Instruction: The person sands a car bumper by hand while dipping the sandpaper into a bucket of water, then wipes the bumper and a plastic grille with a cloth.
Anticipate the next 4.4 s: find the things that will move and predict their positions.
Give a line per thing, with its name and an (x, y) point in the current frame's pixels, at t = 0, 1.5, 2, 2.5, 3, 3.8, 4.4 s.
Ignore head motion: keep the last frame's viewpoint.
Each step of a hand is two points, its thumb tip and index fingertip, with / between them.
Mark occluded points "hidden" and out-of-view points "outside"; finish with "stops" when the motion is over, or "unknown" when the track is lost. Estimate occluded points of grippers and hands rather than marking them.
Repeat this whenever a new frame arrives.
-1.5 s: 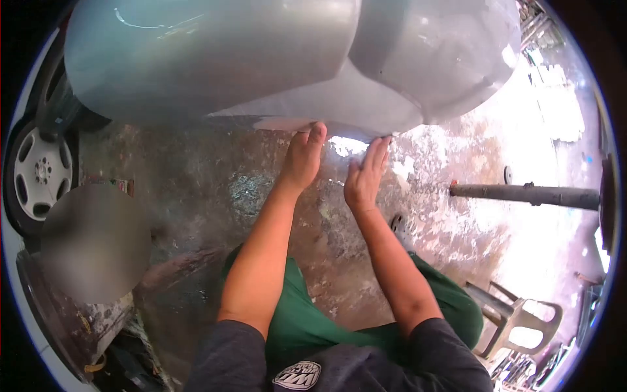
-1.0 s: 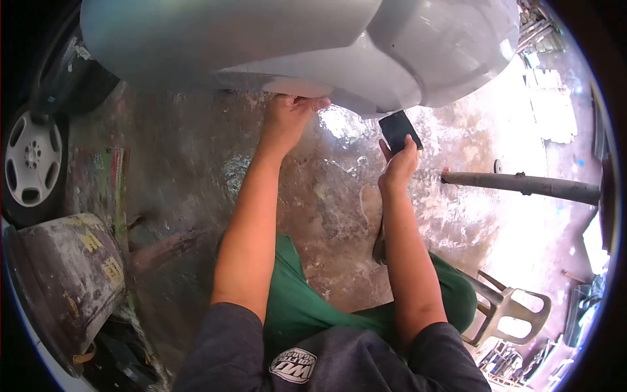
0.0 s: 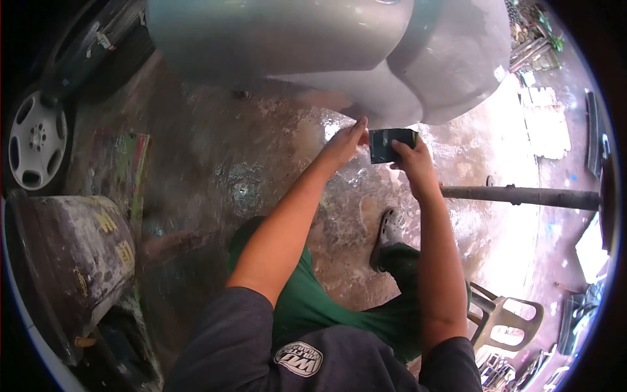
black sanding block: (389, 144) (390, 142) (348, 135) (365, 130) (384, 123) (364, 119) (359, 126)
left hand: (365, 120)/(369, 138) (392, 133)/(380, 129) (333, 129)/(329, 109) (312, 107)/(285, 91) (407, 120)/(351, 112) (399, 133)/(347, 113) (393, 129)/(349, 112)
right hand: (394, 141)/(394, 139) (422, 127)/(398, 128) (429, 131)/(408, 121) (423, 131)/(402, 122) (436, 137)/(414, 126) (433, 130)/(414, 119) (426, 127)/(408, 118)

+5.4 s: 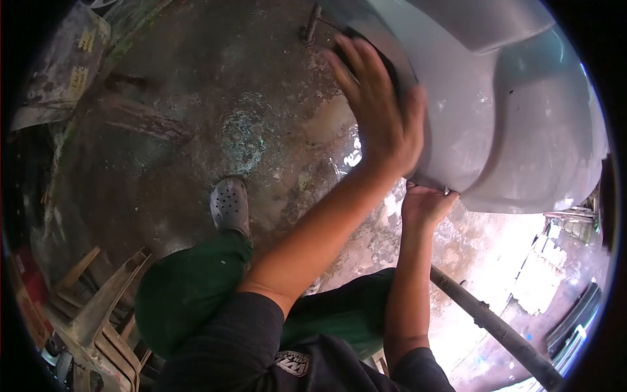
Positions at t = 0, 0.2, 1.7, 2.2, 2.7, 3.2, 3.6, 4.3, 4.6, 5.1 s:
black sanding block: (377, 59) hidden (344, 82) (389, 106) hidden hidden hidden hidden (41, 215) hidden
right hand: (460, 183)/(446, 161) (459, 182)/(444, 157) (460, 182)/(443, 158) (437, 176)/(419, 157) (362, 136)/(346, 133) (335, 141)/(332, 140) (328, 148)/(327, 142) (340, 156)/(341, 150) (331, 160)/(332, 155) (301, 161)/(295, 151)

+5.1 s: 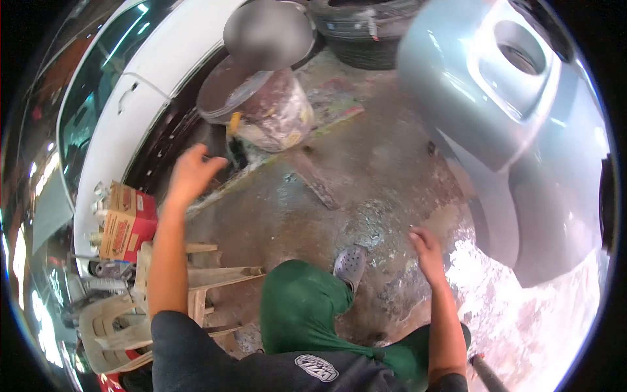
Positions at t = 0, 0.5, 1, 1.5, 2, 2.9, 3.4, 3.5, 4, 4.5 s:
black sanding block: (214, 169) (327, 222) (459, 254) (449, 240) (238, 58) (329, 57) (421, 184) (421, 182) (422, 174) (425, 141)
dark sandpaper sheet: hidden hidden hidden hidden (207, 76) (288, 63) (415, 181) (415, 181) (421, 173) hidden
left hand: (219, 160)/(209, 158) (343, 207)/(338, 206) (214, 68)/(219, 64) (239, 93)/(243, 94) (193, 65)/(198, 63) (265, 71)/(280, 68) (396, 173)/(414, 170) (398, 174)/(414, 170) (419, 176)/(434, 170) (472, 210)/(473, 193)
right hand: (414, 238)/(412, 232) (422, 253)/(423, 252) (469, 254)/(480, 260) (439, 248)/(448, 247) (232, 42)/(247, 35) (338, 77)/(349, 57) (425, 206)/(432, 170) (425, 205)/(431, 170) (421, 197)/(411, 171) (437, 158)/(427, 148)

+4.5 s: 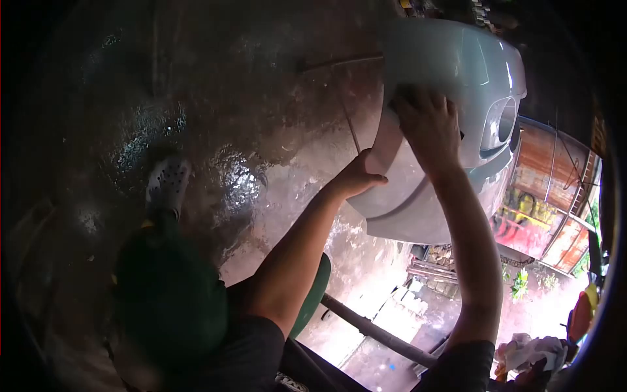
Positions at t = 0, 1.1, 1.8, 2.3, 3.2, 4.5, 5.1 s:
black sanding block: (404, 98) (376, 130) (378, 127) (379, 145) (386, 121) (336, 234) (352, 231)
left hand: (385, 175)/(381, 155) (381, 182)/(377, 158) (381, 180)/(375, 160) (380, 181)/(375, 159) (380, 182)/(374, 157) (380, 139)/(377, 143) (379, 149)/(373, 141)
right hand: (405, 123)/(401, 106) (377, 147)/(374, 131) (382, 145)/(378, 130) (381, 160)/(376, 146) (385, 146)/(380, 133) (327, 240)/(341, 223) (343, 235)/(359, 218)

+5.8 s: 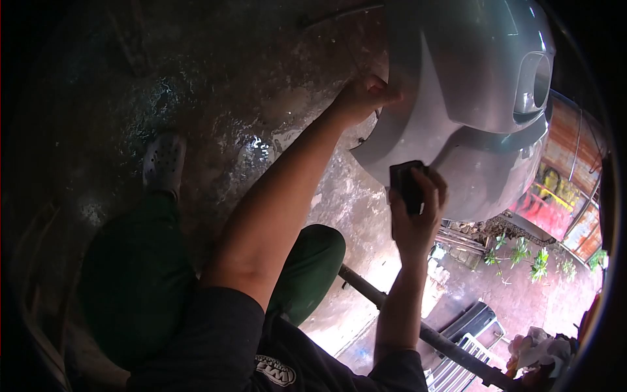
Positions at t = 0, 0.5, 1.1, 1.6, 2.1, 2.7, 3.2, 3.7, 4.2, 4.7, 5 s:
black sanding block: (407, 186) (440, 173) (431, 113) (408, 62) (397, 63) (404, 95) (418, 92) (412, 138) (405, 175) (349, 224) (360, 239)
left hand: (402, 98)/(389, 95) (391, 83)/(383, 66) (390, 71)/(404, 79) (382, 119)/(388, 112) (387, 136)/(390, 119) (389, 137)/(390, 122) (390, 135)/(390, 122) (393, 147)/(390, 124) (385, 139)/(386, 129) (387, 11)/(381, 16) (350, 107)/(347, 113)
right hand: (394, 195)/(416, 171) (425, 184)/(447, 157) (427, 126)/(438, 93) (417, 84)/(408, 61) (404, 93)/(394, 74) (412, 123)/(403, 101) (424, 119)/(418, 95) (387, 138)/(390, 116) (398, 195)/(402, 178) (340, 236)/(355, 215) (377, 229)/(369, 213)

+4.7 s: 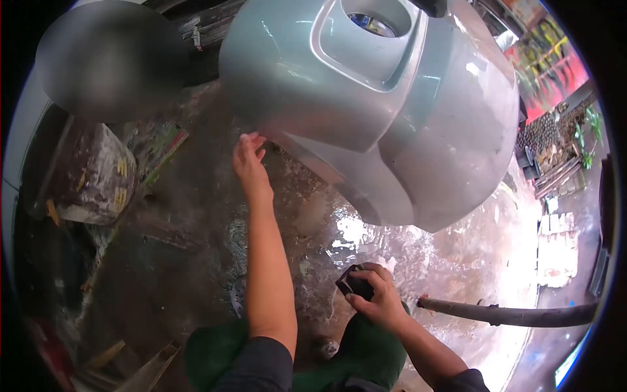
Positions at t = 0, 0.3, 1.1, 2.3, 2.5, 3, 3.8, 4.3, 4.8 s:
black sanding block: (356, 283) (343, 295) (25, 263) hidden hidden hidden hidden hidden hidden
left hand: (247, 137)/(257, 136) (284, 212)/(293, 214) (25, 259)/(25, 258) unknown
right hand: (353, 297)/(357, 274) (353, 281)/(345, 271) unknown

